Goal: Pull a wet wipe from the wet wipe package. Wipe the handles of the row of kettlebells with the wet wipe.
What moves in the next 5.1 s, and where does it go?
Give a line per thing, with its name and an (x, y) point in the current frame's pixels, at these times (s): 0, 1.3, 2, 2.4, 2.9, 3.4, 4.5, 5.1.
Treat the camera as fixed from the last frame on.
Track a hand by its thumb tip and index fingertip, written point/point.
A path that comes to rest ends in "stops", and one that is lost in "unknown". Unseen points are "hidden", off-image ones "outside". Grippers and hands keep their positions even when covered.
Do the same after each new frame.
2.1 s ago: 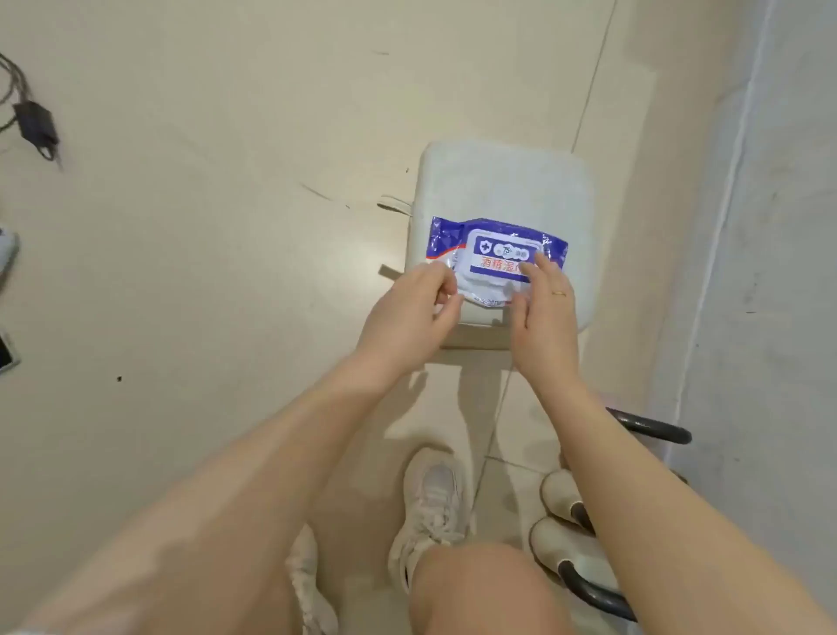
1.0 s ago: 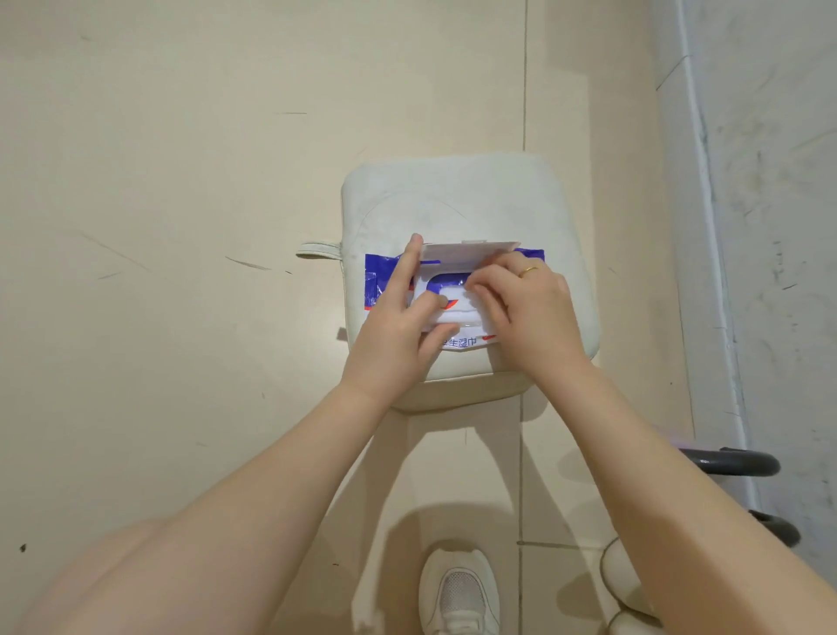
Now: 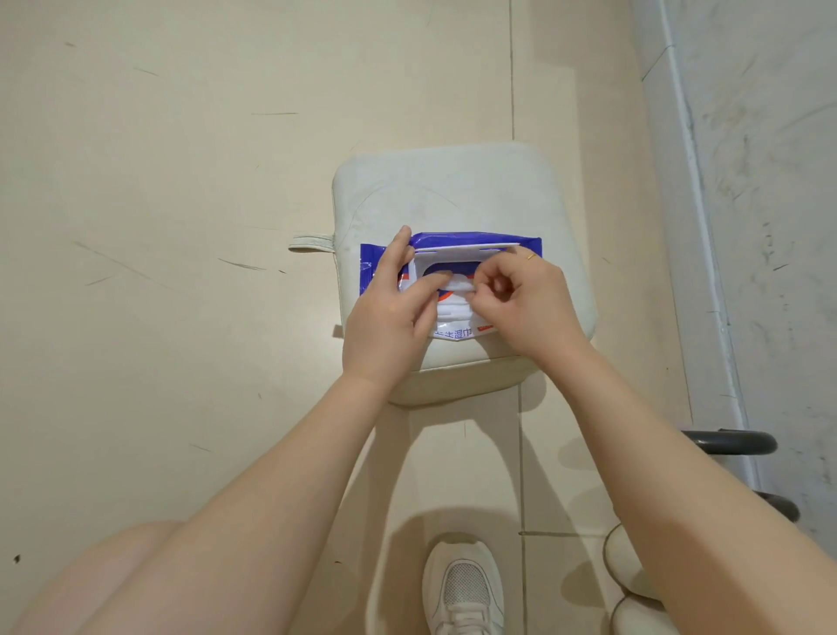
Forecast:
large blue and white alcohol wet wipe package: (450, 283) (449, 278) (451, 278) (451, 274) (434, 274) stops
white wet wipe: (460, 284) (447, 285) (498, 305) (554, 362) (613, 390) (647, 402) outside (744, 428)
left hand: (431, 292)/(451, 279) (431, 290)/(441, 283) (427, 292)/(435, 296) (447, 314)/(461, 299) (621, 386)/(618, 357) (653, 418)/(639, 407) (678, 460)/(677, 434) (670, 456)/(672, 440)
right hand: (483, 284)/(479, 289) (456, 264)/(453, 275) (567, 235)/(550, 250) (588, 325)/(594, 321) (628, 362)/(611, 365) (685, 372)/(656, 380) (787, 420)/(786, 436) (729, 450)/(717, 419)

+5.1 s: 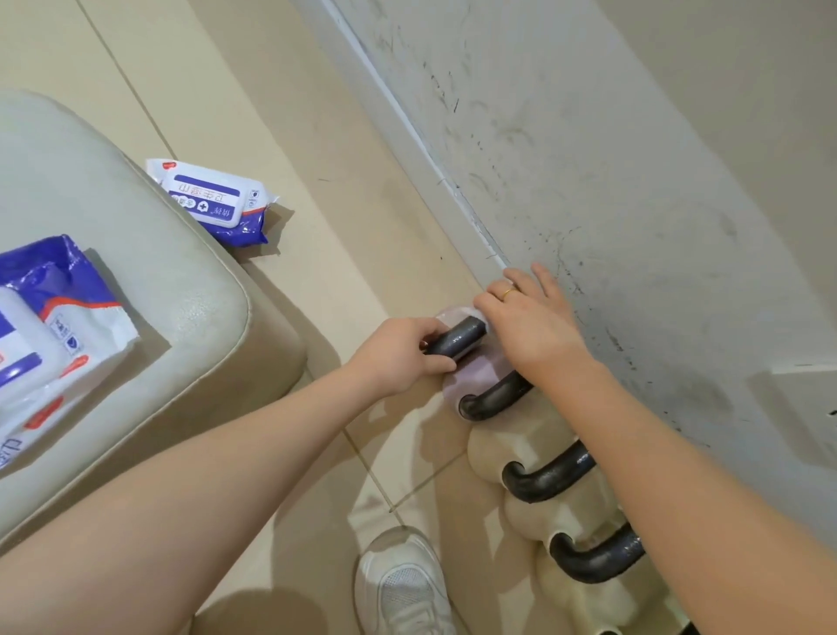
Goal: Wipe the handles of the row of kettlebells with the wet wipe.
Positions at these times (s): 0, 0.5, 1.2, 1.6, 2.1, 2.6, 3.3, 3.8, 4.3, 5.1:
white wet wipe: (491, 296) (453, 320) (480, 302) (452, 311) (438, 320) (425, 329) (422, 335) (558, 337) (464, 327) (481, 287)
left hand: (454, 362)/(453, 340) (456, 362)/(449, 344) (467, 351)/(442, 341) (439, 356)/(419, 346) (471, 343)/(451, 340) (402, 267)/(406, 246) (385, 296)/(404, 292) (436, 319)/(454, 321) (445, 337)/(458, 326) (462, 332)/(471, 327)
right hand: (498, 320)/(478, 295) (475, 333)/(463, 313) (517, 305)/(490, 282) (492, 306)/(455, 291) (497, 322)/(485, 332) (456, 345)/(455, 358) (417, 384)/(429, 349) (571, 331)/(543, 347) (510, 314)/(490, 301) (513, 288)/(492, 301)

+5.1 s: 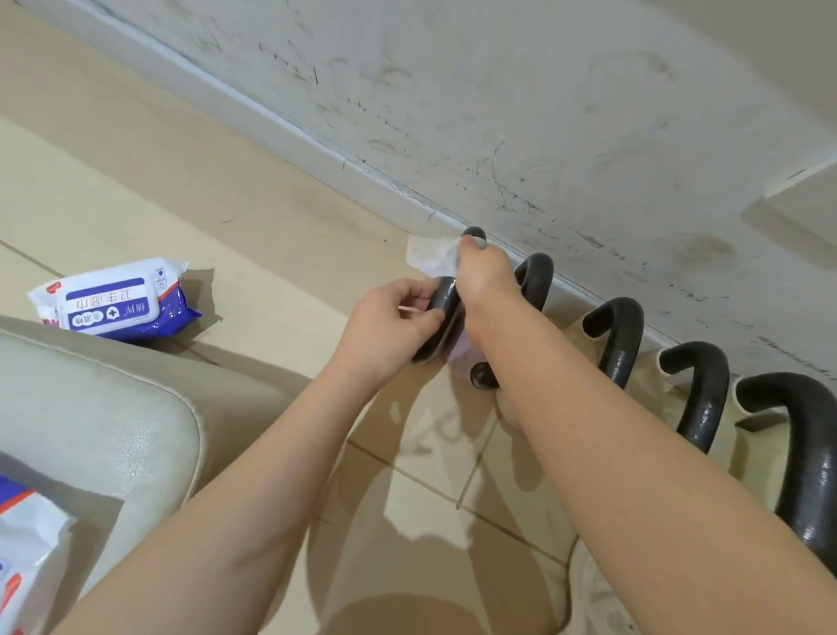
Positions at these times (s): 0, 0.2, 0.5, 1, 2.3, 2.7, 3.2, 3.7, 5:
white wet wipe: (435, 254) (449, 258) (434, 268) (417, 309) (425, 356) (431, 332) (450, 255) (436, 269) (420, 288)
left hand: (438, 311)/(444, 301) (452, 311)/(444, 278) (450, 312)/(430, 288) (419, 362)/(380, 297) (401, 322)/(429, 325) (405, 316)/(434, 320) (404, 311)/(416, 309) (447, 320)/(436, 322) (435, 317)/(425, 349)
right hand: (468, 240)/(453, 262) (463, 253)/(458, 263) (448, 237)/(443, 261) (432, 278)/(449, 291) (394, 346)/(412, 323) (410, 319)/(414, 317) (458, 230)/(455, 252) (437, 229)/(444, 272) (427, 297)/(416, 298)

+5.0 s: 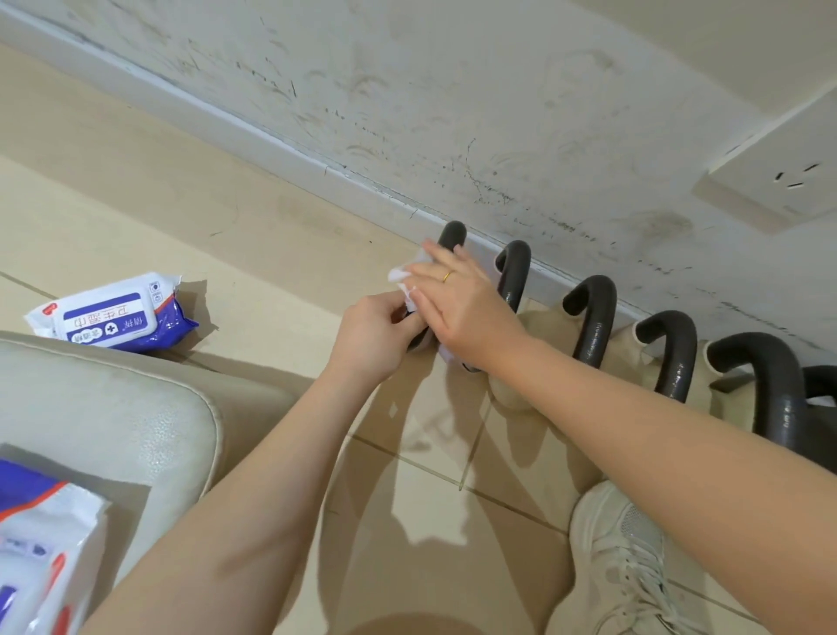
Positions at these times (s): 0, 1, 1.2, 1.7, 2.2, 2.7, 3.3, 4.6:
white wet wipe: (408, 279) (521, 306) (517, 257) (509, 259) (481, 268) (466, 308) (451, 349) (496, 312)
left hand: (424, 305)/(417, 335) (490, 323)/(484, 312) (501, 322)/(490, 315) (489, 353)/(478, 358) (472, 377)/(464, 381) (506, 333)/(489, 340) (450, 363)/(431, 306) (457, 364)/(496, 337)
right hand: (415, 286)/(405, 290) (524, 301)/(502, 313) (522, 267)/(525, 239) (501, 280)/(502, 240) (476, 240)/(501, 290) (490, 298)/(486, 314) (458, 390)/(435, 351) (488, 322)/(481, 319)

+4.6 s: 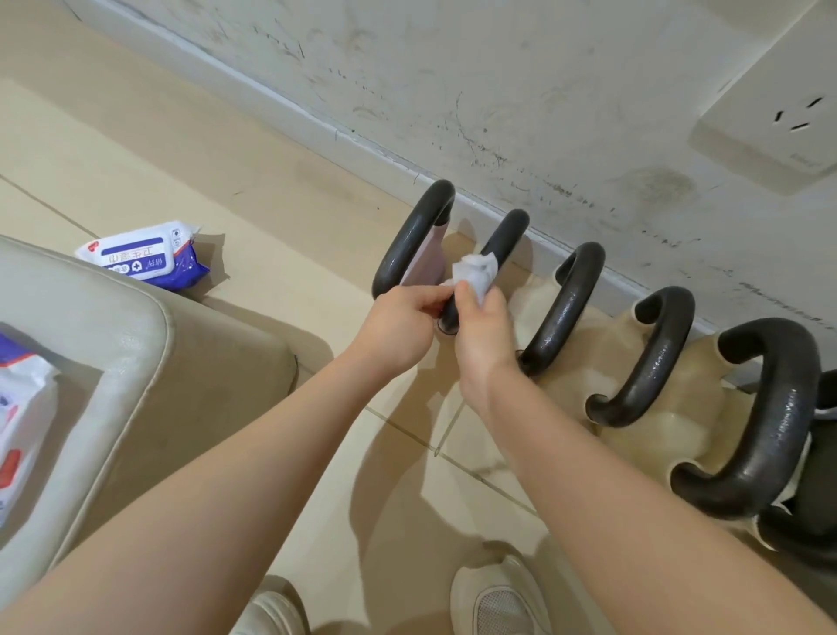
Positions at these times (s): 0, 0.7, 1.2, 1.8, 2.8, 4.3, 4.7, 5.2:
white wet wipe: (475, 274) (461, 278) (454, 262) (492, 225) (476, 320) (588, 258) (557, 251) (559, 263)
left hand: (423, 319)/(470, 297) (430, 328)/(470, 321) (429, 320)/(463, 289) (479, 282)/(466, 281) (448, 312)/(475, 277) (564, 358)/(544, 338) stops
right hand: (463, 282)/(462, 281) (447, 283)/(502, 243) (456, 255)/(452, 253) (511, 203)/(505, 230) (487, 311)/(468, 306) (605, 262)/(565, 223) (617, 262)/(573, 230) (603, 277)/(568, 243)

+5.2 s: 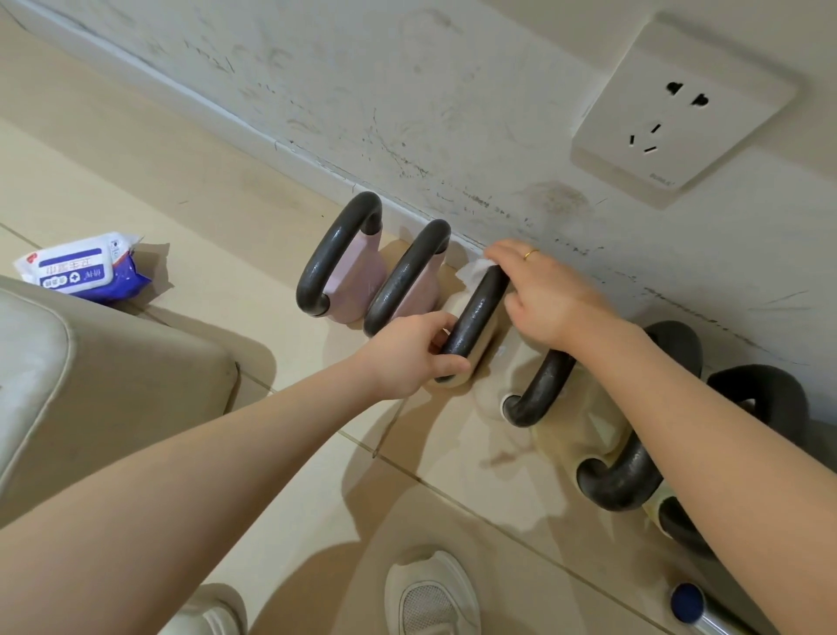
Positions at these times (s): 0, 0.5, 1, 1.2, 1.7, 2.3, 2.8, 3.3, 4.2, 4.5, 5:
white wet wipe: (475, 271) (480, 267) (481, 260) (509, 266) (477, 281) (467, 302) (444, 322) hidden hidden (651, 369) (612, 316)
left hand: (471, 363)/(461, 342) (472, 362)/(461, 341) (471, 362)/(457, 341) (469, 363)/(450, 351) (467, 363)/(449, 356) (469, 363)/(465, 352) (467, 358)/(438, 324) (372, 314)/(418, 336) (354, 359)/(375, 362) (502, 390)/(513, 385) (577, 360)/(564, 368)
right hand: (513, 285)/(484, 252) (491, 269)/(479, 249) (494, 262)/(470, 250) (516, 233)/(491, 246) (533, 264)/(481, 279) (533, 278)/(483, 273) (478, 335)/(444, 321) (422, 371)/(475, 338) (458, 425)/(422, 401) (692, 376)/(677, 338) (643, 322)/(616, 288)

